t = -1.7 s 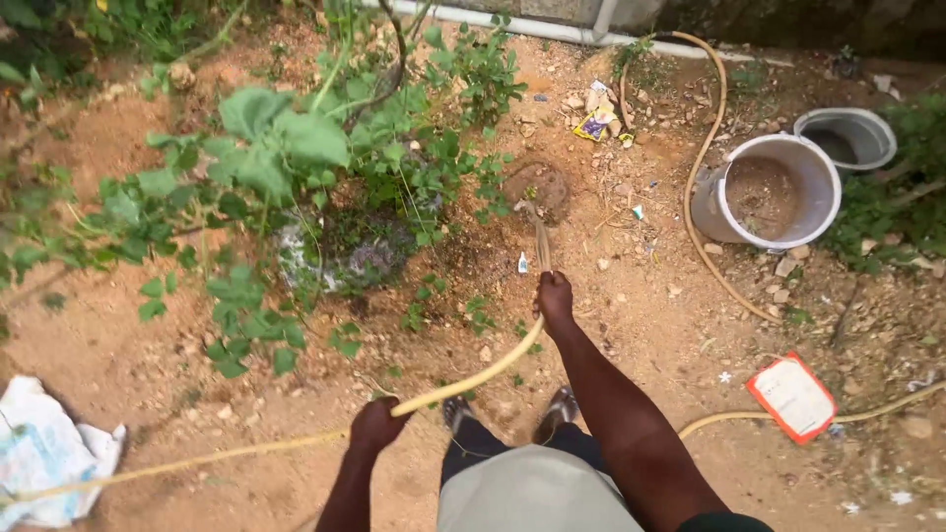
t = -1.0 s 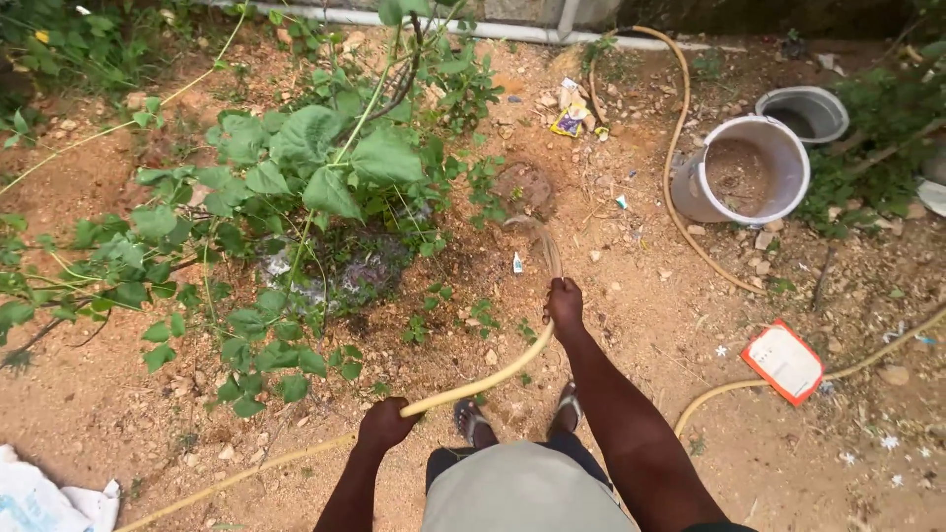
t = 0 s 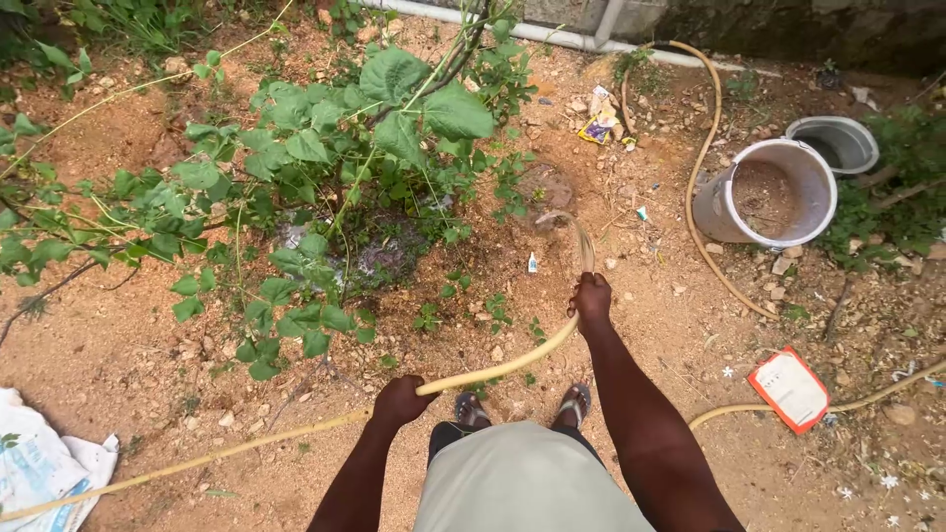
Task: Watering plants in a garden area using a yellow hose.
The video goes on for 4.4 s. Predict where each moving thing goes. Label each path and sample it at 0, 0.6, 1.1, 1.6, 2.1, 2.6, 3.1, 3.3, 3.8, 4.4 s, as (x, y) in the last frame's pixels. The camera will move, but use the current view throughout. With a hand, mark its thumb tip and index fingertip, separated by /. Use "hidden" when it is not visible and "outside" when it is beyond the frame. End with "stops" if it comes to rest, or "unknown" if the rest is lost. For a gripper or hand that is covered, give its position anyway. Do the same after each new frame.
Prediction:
yellow garden hose: (506, 368) (499, 348) (496, 316) (497, 314) (490, 309) (491, 313) (489, 315) (495, 320) (530, 311) (534, 298)
left hand: (439, 395)/(426, 397) (425, 358)/(411, 349) (426, 329)/(401, 305) (425, 321)/(406, 324) (414, 316)/(389, 320) (413, 321)/(394, 323) (418, 325)/(401, 325) (425, 335)/(407, 338) (460, 350)/(432, 360) (440, 328)/(440, 321)
right hand: (586, 272)/(580, 279) (593, 272)/(587, 279) (594, 254)/(585, 260) (592, 253)/(583, 258) (585, 244)/(576, 252) (584, 245)/(574, 251) (583, 245)/(573, 248) (587, 250)/(580, 252) (593, 226)/(589, 233) (591, 211)/(572, 207)

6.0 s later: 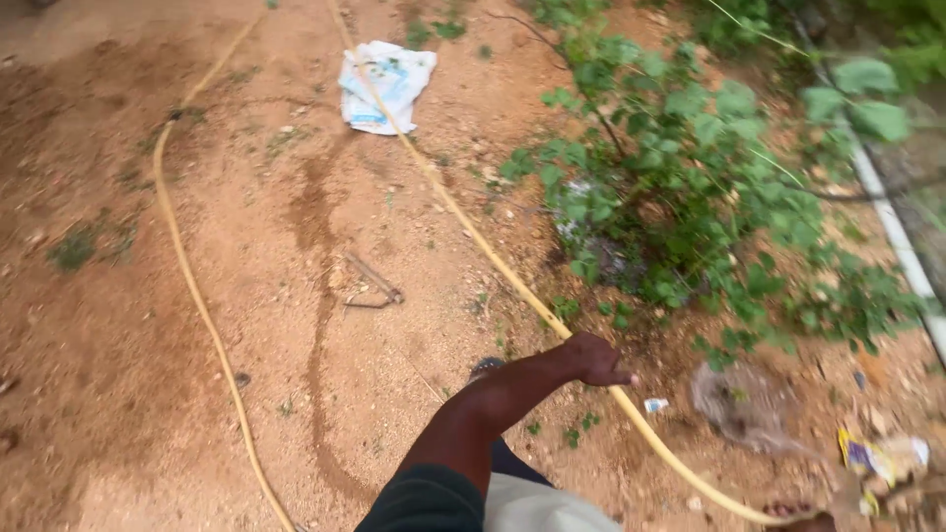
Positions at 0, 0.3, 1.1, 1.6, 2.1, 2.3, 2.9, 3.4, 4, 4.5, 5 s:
yellow garden hose: (683, 470) (674, 495) (639, 423) (634, 388) (628, 359) (626, 364) (615, 357) (617, 357) (621, 361) (626, 373) (626, 373)
left hand: (636, 384)/(591, 382) (629, 410)/(587, 401) (618, 340)/(578, 339) (622, 307)/(581, 306) (625, 284)/(590, 283) (622, 287)/(587, 285) (609, 286)/(577, 287) (610, 287)/(577, 281) (612, 288)/(578, 288) stops
right hand: (815, 520)/(803, 511) (826, 523)/(807, 514) (775, 477)/(759, 471) (762, 450)/(748, 443) (758, 431)/(744, 426) (757, 429)/(743, 424) (751, 418)/(738, 413) (750, 420)/(738, 415) (757, 418)/(742, 412) (759, 430)/(743, 425) (756, 429)/(742, 423)

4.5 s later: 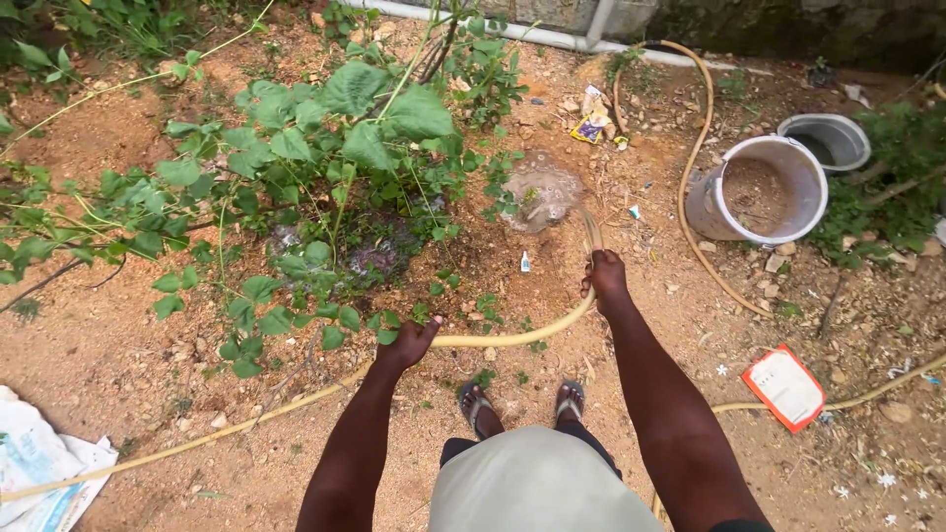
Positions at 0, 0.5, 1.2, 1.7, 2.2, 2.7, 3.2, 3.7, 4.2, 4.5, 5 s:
yellow garden hose: (520, 338) (521, 339) (520, 340) (521, 340) (523, 340) (524, 341) (524, 341) (523, 343) (533, 341) (536, 342) (478, 347)
left hand: (441, 319)/(425, 345) (441, 320)/(424, 347) (442, 322)/(425, 349) (442, 323)/(424, 347) (443, 324)/(424, 350) (444, 323)/(427, 350) (445, 323)/(429, 352) (444, 322)/(426, 348) (449, 325)/(429, 345) (452, 328)/(433, 347) (404, 367)/(400, 396)
right hand: (596, 249)/(588, 258) (595, 252)/(588, 260) (597, 251)/(589, 261) (596, 251)/(588, 261) (597, 252)/(589, 261) (599, 254)/(591, 263) (600, 254)/(591, 264) (601, 255)/(592, 265) (606, 259)/(599, 266) (609, 259)/(601, 268) (509, 221)/(508, 219)

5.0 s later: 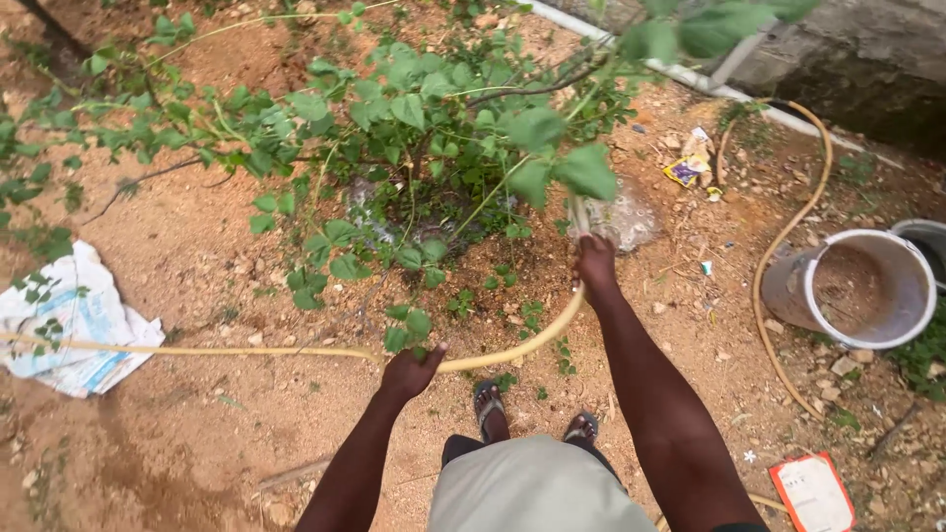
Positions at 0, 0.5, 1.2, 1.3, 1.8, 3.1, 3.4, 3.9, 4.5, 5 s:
left hand: (445, 346)/(432, 372) (426, 366)/(422, 394) (451, 368)/(444, 401) (452, 369)/(446, 403) (455, 376)/(451, 408) (451, 376)/(444, 411) (452, 377)/(445, 411) (452, 376)/(445, 411) (451, 373)/(445, 407) (441, 364)/(433, 396)
right hand: (588, 239)/(587, 237) (546, 224)/(541, 234) (558, 222)/(553, 231) (557, 226)/(553, 235) (553, 240)/(550, 251) (538, 237)/(535, 249) (538, 237)/(536, 250) (543, 239)/(541, 252) stops

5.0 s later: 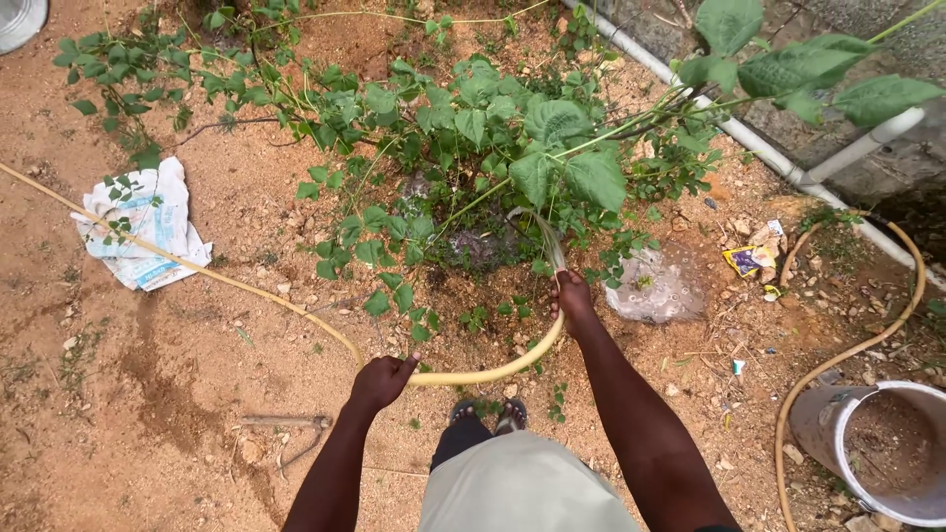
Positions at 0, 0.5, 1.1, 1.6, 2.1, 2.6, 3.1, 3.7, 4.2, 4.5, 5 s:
yellow garden hose: (503, 371) (488, 357) (430, 322) (384, 318) (379, 319) (306, 235) (274, 159) (273, 113) (288, 141) (276, 144) (286, 159)
left hand: (419, 357)/(404, 384) (404, 328)/(390, 353) (347, 257)/(327, 280) (305, 258)/(287, 281) (309, 256)/(299, 274) (257, 189)/(257, 216) (194, 130)/(192, 151) (189, 88)/(198, 86) (218, 121)/(227, 119) (206, 137)/(215, 135) (220, 144)/(231, 147)
right hand: (561, 271)/(551, 279) (564, 270)/(554, 276) (528, 259)/(516, 267) (495, 254)/(485, 256) (506, 294)/(492, 291) (398, 132)/(407, 141) (384, 91)/(383, 95) (397, 83)/(393, 88) (404, 104)/(399, 109) (393, 97)/(387, 101) (392, 127)/(385, 128)

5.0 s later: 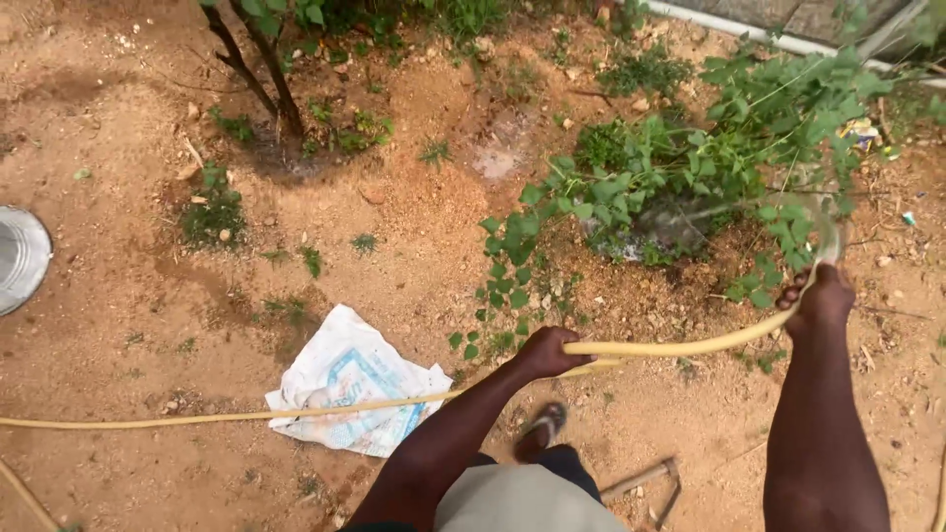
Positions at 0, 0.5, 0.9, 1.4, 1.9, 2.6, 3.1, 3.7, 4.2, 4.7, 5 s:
yellow garden hose: (701, 346) (687, 335) (697, 338) (699, 344) (613, 281) (380, 128) (467, 132) (472, 144) (484, 120) (491, 107) (490, 109)
left hand: (593, 361)/(582, 355) (592, 355)/(577, 351) (603, 355)/(584, 355) (595, 361)/(578, 358) (511, 351)/(503, 351) (240, 148)/(233, 139) (377, 140)/(373, 128) (390, 128)/(385, 126) (411, 103)/(408, 98) (423, 93)/(418, 93) (422, 90)/(418, 89)
right hand: (829, 263)/(809, 266) (812, 264)/(792, 267) (823, 263)/(804, 266) (840, 268)/(823, 271) (749, 140)/(728, 144) (535, 12)/(515, 18) (599, 72)/(587, 76) (604, 120)/(596, 126) (604, 102)/(597, 106) (604, 92)/(595, 94) (600, 105)/(591, 106)

